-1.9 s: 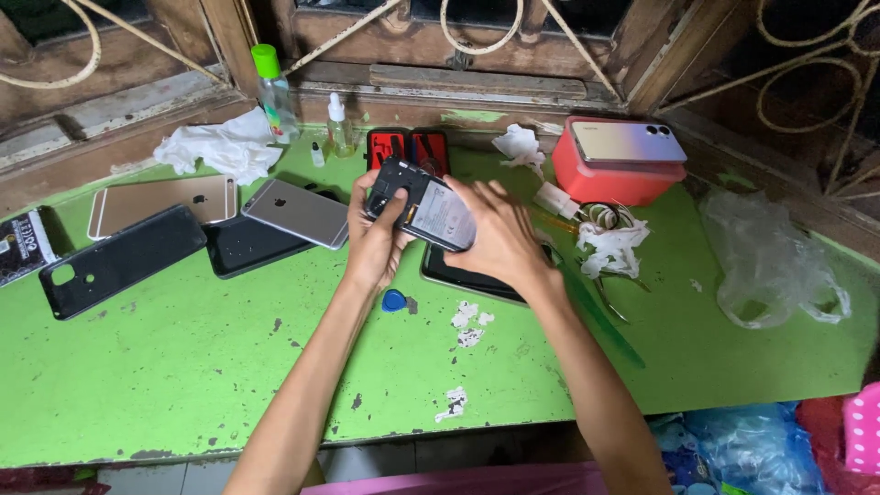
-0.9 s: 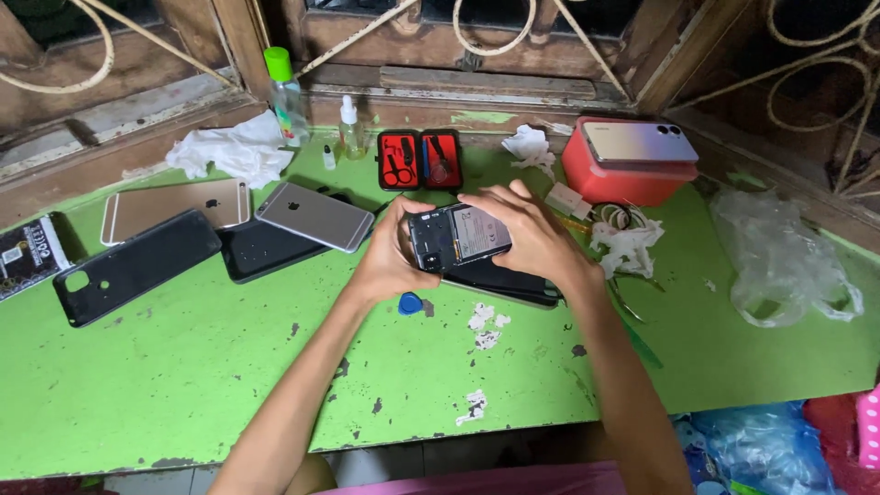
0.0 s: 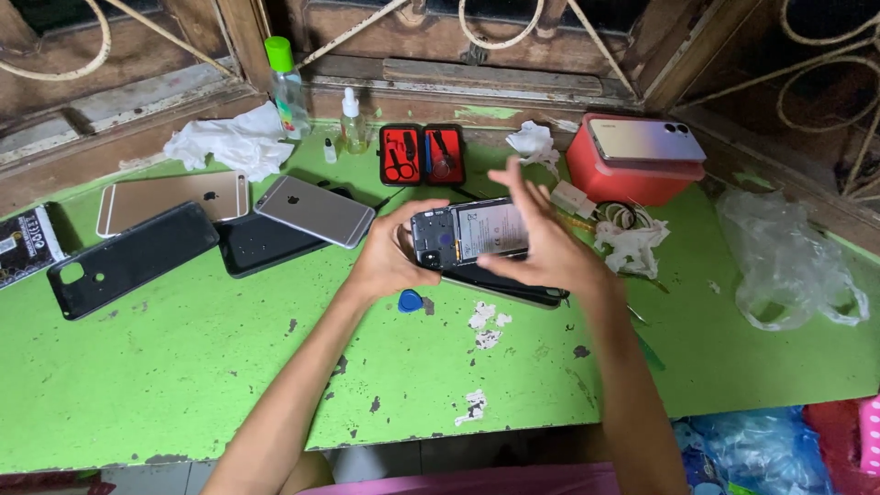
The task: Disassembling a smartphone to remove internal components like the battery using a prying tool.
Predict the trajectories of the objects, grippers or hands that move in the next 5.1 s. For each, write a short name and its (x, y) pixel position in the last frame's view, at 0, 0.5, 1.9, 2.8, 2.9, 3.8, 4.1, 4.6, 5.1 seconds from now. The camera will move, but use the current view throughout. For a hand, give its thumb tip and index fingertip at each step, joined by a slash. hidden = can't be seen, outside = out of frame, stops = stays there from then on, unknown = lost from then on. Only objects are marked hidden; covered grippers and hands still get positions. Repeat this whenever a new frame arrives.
black smartphone with exposed battery: (476, 232) (476, 234) (478, 222) stops
right hand: (483, 264)/(508, 157) (503, 210)/(499, 192) (451, 259)/(447, 253) (447, 255)/(438, 251) (445, 253)/(437, 250) (447, 245)/(431, 242) (447, 238)/(434, 226) (443, 245)/(431, 240) (450, 247)/(438, 247)

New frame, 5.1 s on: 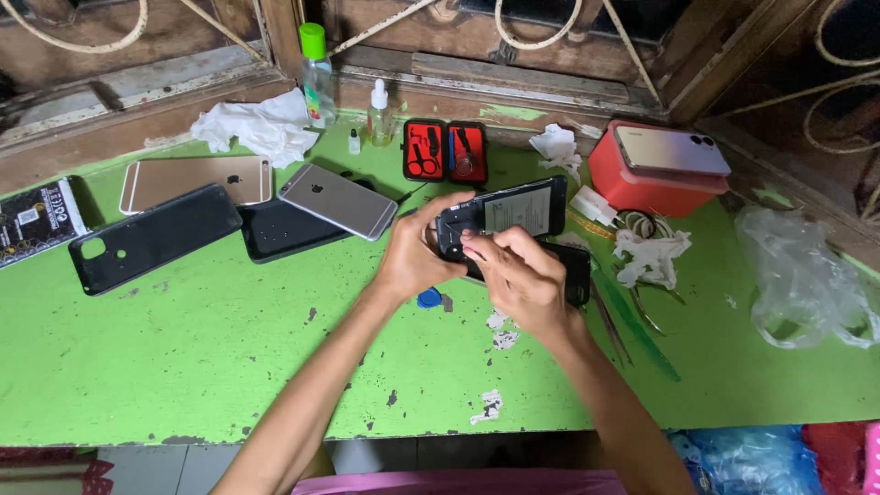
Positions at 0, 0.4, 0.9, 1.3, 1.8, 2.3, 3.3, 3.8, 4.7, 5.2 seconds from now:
black smartphone with exposed battery: (502, 217) (504, 222) (504, 227) (508, 230) (510, 224) (509, 226) (509, 231) (515, 237) (486, 189) (474, 205)
left hand: (464, 263)/(471, 195) (462, 266)/(475, 196) (459, 273)/(476, 203) (463, 275)/(482, 206) (471, 271)/(480, 197) (473, 273)/(482, 200) (462, 277)/(479, 206) (466, 280)/(485, 214) (443, 243)/(432, 163) (467, 238)/(453, 189)
right hand: (480, 243)/(468, 242) (480, 243)/(466, 242) (484, 249)/(462, 243) (486, 250)/(462, 236) (479, 236)/(490, 221) (476, 236)/(472, 231) (477, 245)/(464, 248) (479, 247)/(467, 235) (581, 175)/(570, 165) (540, 195)/(541, 176)

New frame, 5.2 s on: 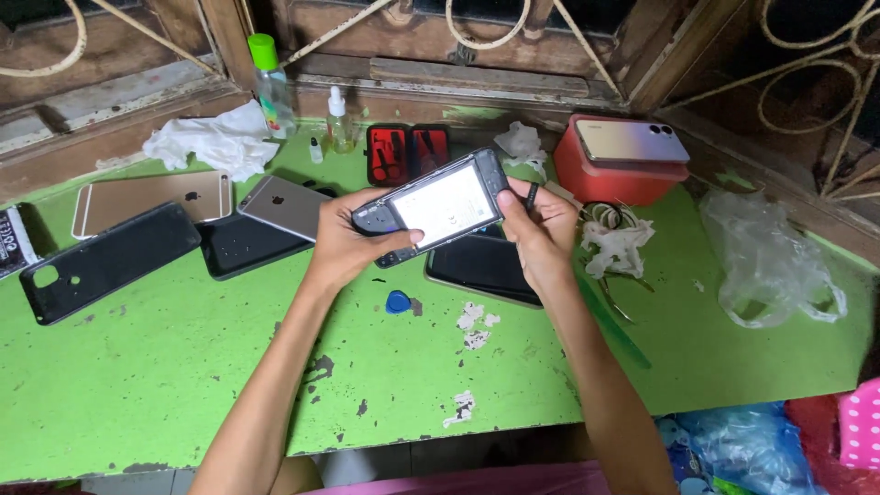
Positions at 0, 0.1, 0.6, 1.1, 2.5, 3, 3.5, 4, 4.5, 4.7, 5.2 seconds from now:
black smartphone with exposed battery: (433, 208) (431, 206) (429, 199) (430, 199) (429, 229) (410, 238) (422, 250) stops
small black screwdriver: (531, 197) (531, 192) (538, 212) (535, 217) (524, 205) (510, 197) (480, 221) (475, 213) (471, 215) (471, 216) (454, 215)
left hand: (427, 242)/(410, 193) (424, 240)/(405, 194) (419, 231)/(398, 195) (420, 230)/(398, 195) (413, 231)/(421, 202) (419, 211)/(411, 181) (433, 228)/(429, 201) (435, 230)/(434, 207) stops
right hand: (498, 193)/(499, 174) (503, 191)/(500, 170) (492, 202)/(510, 178) (493, 198)/(506, 178) (483, 204)/(493, 180) (507, 195)/(498, 161) (473, 224)/(497, 208) (481, 217)/(495, 209) (471, 219)/(485, 214) (469, 221)/(482, 216) (454, 233)/(460, 235)

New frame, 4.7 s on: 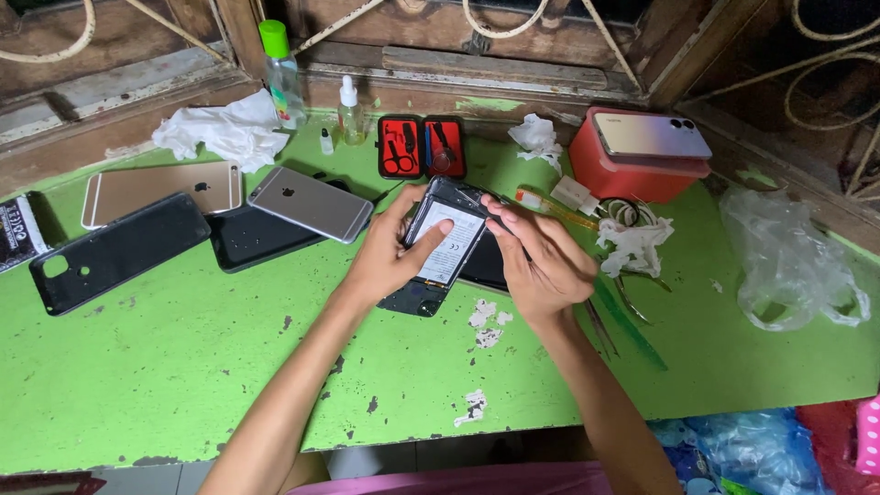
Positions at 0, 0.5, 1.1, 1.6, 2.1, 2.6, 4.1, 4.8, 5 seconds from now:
right hand: (488, 217)/(502, 212) (473, 230)/(479, 232) (488, 214)/(482, 223) (490, 217)/(504, 207) (491, 219)/(493, 208) (495, 211)/(515, 197) (493, 214)/(503, 218) (492, 214)/(498, 212) (480, 222)/(500, 227)

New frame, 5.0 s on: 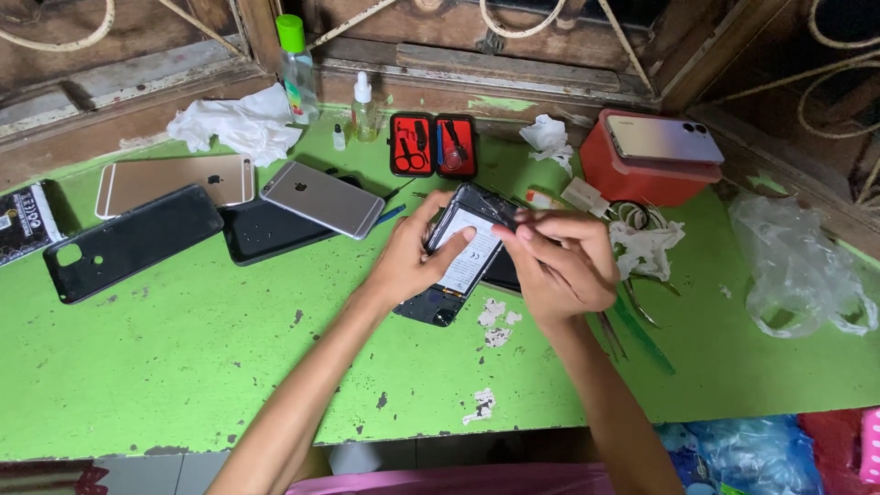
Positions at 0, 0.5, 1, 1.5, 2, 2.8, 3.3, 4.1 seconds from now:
right hand: (497, 221)/(518, 225) (510, 228)/(515, 226) (515, 225)/(549, 200) (502, 225)/(515, 228) (516, 216)/(520, 215) (499, 229)/(513, 232) (521, 225)/(526, 212) (520, 212)/(527, 204)

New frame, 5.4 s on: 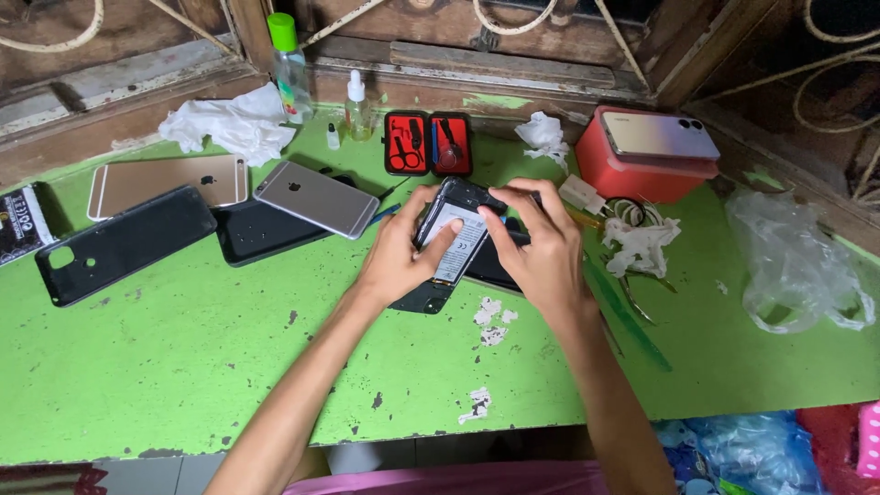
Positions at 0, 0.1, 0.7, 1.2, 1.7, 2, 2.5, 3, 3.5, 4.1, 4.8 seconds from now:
black smartphone with exposed battery: (445, 245) (446, 244) (447, 245) (446, 248) (451, 249) (451, 249) (447, 247) (447, 249) (444, 250) (436, 242) (449, 267)
small black screwdriver: hidden hidden (538, 202) (546, 200) hidden hidden hidden hidden hidden hidden (506, 194)
left hand: (458, 228)/(454, 201) (458, 227)/(453, 200) (457, 229)/(453, 201) (459, 222)/(461, 175) (469, 232)/(477, 183) (465, 233)/(470, 182) (465, 230)/(468, 179) (461, 241)/(468, 187) (456, 239)/(464, 184) (436, 198)/(440, 176) (447, 202)/(466, 227)
right hand: (482, 208)/(492, 195) (477, 211)/(492, 194) (478, 210)/(495, 196) (519, 200)/(533, 153) (483, 211)/(490, 196) (481, 214)/(486, 193) (477, 208)/(480, 185) (471, 204)/(475, 192) (465, 202)/(468, 186) (506, 176)/(490, 157) (462, 199)/(467, 201)

